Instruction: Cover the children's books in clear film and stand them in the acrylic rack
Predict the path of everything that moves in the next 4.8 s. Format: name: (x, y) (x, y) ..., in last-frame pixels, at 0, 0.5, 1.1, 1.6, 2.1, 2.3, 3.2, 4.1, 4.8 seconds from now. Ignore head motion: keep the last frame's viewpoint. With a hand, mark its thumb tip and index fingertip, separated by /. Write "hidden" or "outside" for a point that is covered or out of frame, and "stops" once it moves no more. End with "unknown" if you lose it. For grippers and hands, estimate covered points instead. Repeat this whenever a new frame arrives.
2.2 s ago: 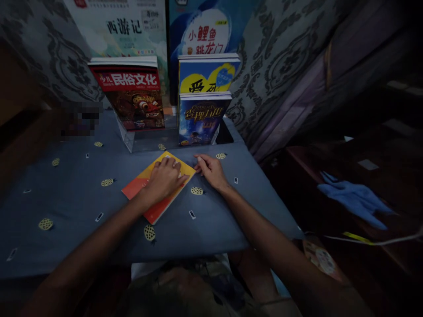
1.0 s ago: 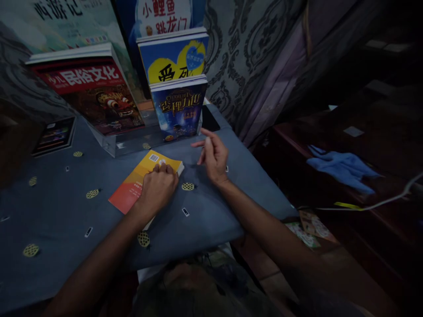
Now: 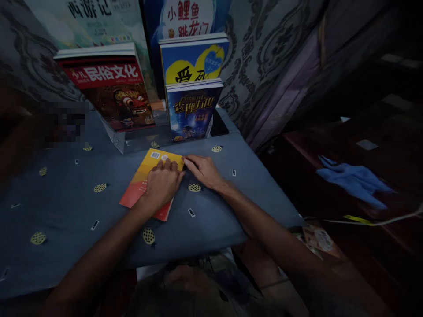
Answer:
left hand: (182, 171)/(174, 164) (173, 170)/(170, 161) (175, 206)/(177, 181) (175, 203)/(177, 185) (175, 201)/(177, 185) (176, 204)/(176, 187) (173, 179)/(177, 164) (146, 163)/(149, 155) (144, 163)/(147, 155)
right hand: (183, 160)/(179, 163) (174, 157)/(166, 155) (174, 169)/(167, 163) (182, 189)/(172, 187) (180, 194)/(174, 198) (180, 201)/(176, 206) (181, 206)/(173, 205) (180, 202)/(174, 202) (161, 164)/(162, 149)

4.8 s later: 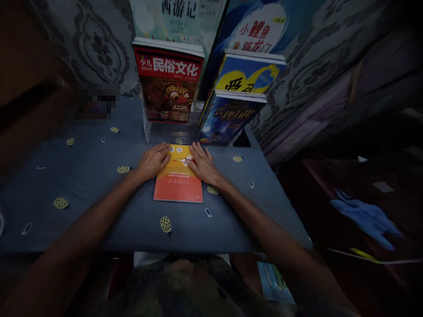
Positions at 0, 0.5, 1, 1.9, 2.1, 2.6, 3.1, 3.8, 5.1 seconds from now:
orange and yellow children's book: (179, 173) (178, 172) (177, 172) (178, 172) (179, 172) (181, 169) (190, 164) (196, 180) (193, 179)
left hand: (170, 156)/(172, 148) (170, 156)/(173, 149) (167, 155)/(166, 146) (167, 155)/(168, 146) (167, 154)/(168, 146) (173, 158)/(171, 149) (180, 155)/(180, 136) (175, 180)/(192, 177) (189, 168)/(193, 158)
right hand: (186, 160)/(187, 146) (181, 195)/(182, 169) (178, 202)/(179, 176) (188, 195)/(188, 174) (186, 183)/(185, 167) (189, 183)/(190, 164) (202, 173)/(197, 162) (208, 178)/(198, 167) (208, 159)/(203, 150)

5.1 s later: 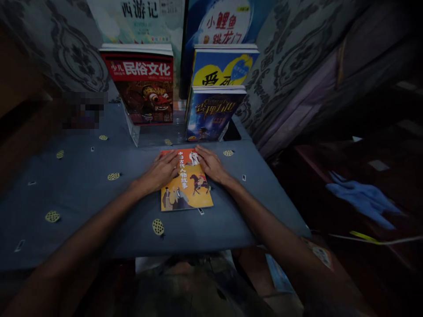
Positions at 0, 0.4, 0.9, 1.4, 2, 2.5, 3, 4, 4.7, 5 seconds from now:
orange and yellow children's book: (184, 179) (184, 177) (185, 177) (186, 178) (187, 178) (186, 178) (184, 180) (183, 176) (174, 167) (174, 173)
left hand: (178, 168)/(181, 158) (205, 210)/(210, 189) (203, 208)/(208, 194) (202, 205)/(207, 195) (207, 206)/(209, 193) (197, 161)/(198, 153) (176, 166)/(172, 153) (164, 145)/(172, 154) (137, 156)/(150, 153) (143, 166)/(148, 174)
right hand: (197, 157)/(192, 149) (198, 157)/(191, 148) (201, 171)/(192, 162) (217, 201)/(204, 192) (217, 211)/(205, 203) (216, 208)/(204, 201) (188, 178)/(187, 162) (192, 171)/(201, 154) (192, 169)/(192, 150) (197, 180)/(190, 174)

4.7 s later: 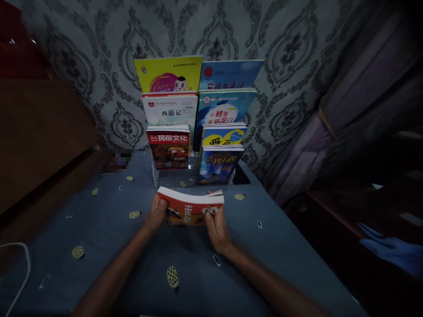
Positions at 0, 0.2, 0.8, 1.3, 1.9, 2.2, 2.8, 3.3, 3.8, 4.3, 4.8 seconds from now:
orange and yellow children's book: (190, 210) (190, 214) (176, 191) (170, 175) (169, 166) (170, 162) (170, 166) stops
glossy black book with orange stripe: (117, 160) (117, 160) (117, 160) (117, 160) (117, 160) (117, 160) (117, 160) (117, 160) (117, 160) (116, 163) (114, 169)
left hand: (163, 198)/(170, 195) (167, 206)/(168, 214) (162, 207)/(163, 182) (157, 171)/(159, 167) (152, 160)/(158, 162) (154, 151)/(159, 155) (155, 160)/(157, 159) (154, 161)/(156, 160) (146, 158)/(148, 157) (132, 168)/(125, 164) (126, 175)/(122, 174)
right hand: (205, 212)/(205, 194) (210, 224)/(204, 217) (192, 201)/(189, 185) (188, 176)/(184, 168) (187, 171)/(183, 163) (185, 165)/(181, 159) (186, 172)/(186, 160) (187, 172)/(185, 160) (186, 172)/(189, 161) (181, 203)/(183, 184) (181, 204)/(180, 188)

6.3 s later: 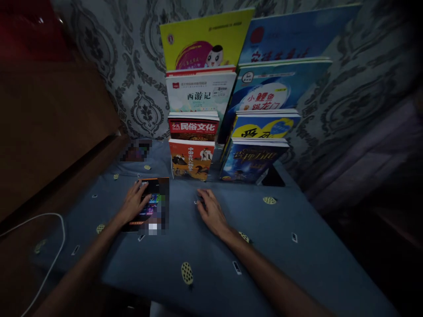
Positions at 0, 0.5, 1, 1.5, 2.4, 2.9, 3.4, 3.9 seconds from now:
glossy black book with orange stripe: (146, 204) (179, 228) (221, 241) (221, 241) (221, 237) (225, 238) (225, 237) (226, 227)
left hand: (148, 195)/(147, 184) (178, 214)/(176, 198) (202, 216)/(202, 201) (195, 209)/(201, 200) (195, 210)/(205, 203) (218, 213)/(233, 208) (225, 219)/(240, 216) (232, 218)/(238, 209)
right hand: (199, 201)/(193, 190) (214, 204)/(208, 193) (236, 208)/(229, 198) (217, 222)/(208, 214) (230, 224)/(225, 207) (245, 211)/(236, 196) (246, 210)/(234, 198) (249, 209)/(236, 197)

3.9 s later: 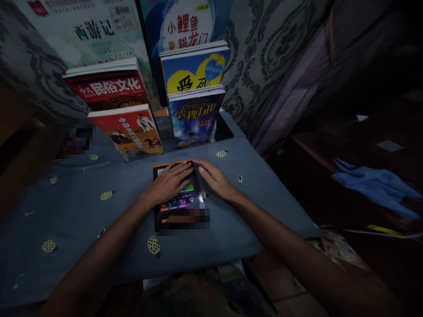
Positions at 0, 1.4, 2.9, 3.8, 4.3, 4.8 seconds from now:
left hand: (189, 181)/(195, 171) (188, 180)/(195, 176) (199, 222)/(206, 214) (160, 238)/(168, 226) (156, 240)/(165, 226) (159, 212)/(162, 199)
right hand: (199, 169)/(188, 160) (199, 172)/(190, 169) (204, 199)/(195, 196) (173, 259)/(159, 237) (197, 249)/(183, 227) (203, 246)/(189, 229)

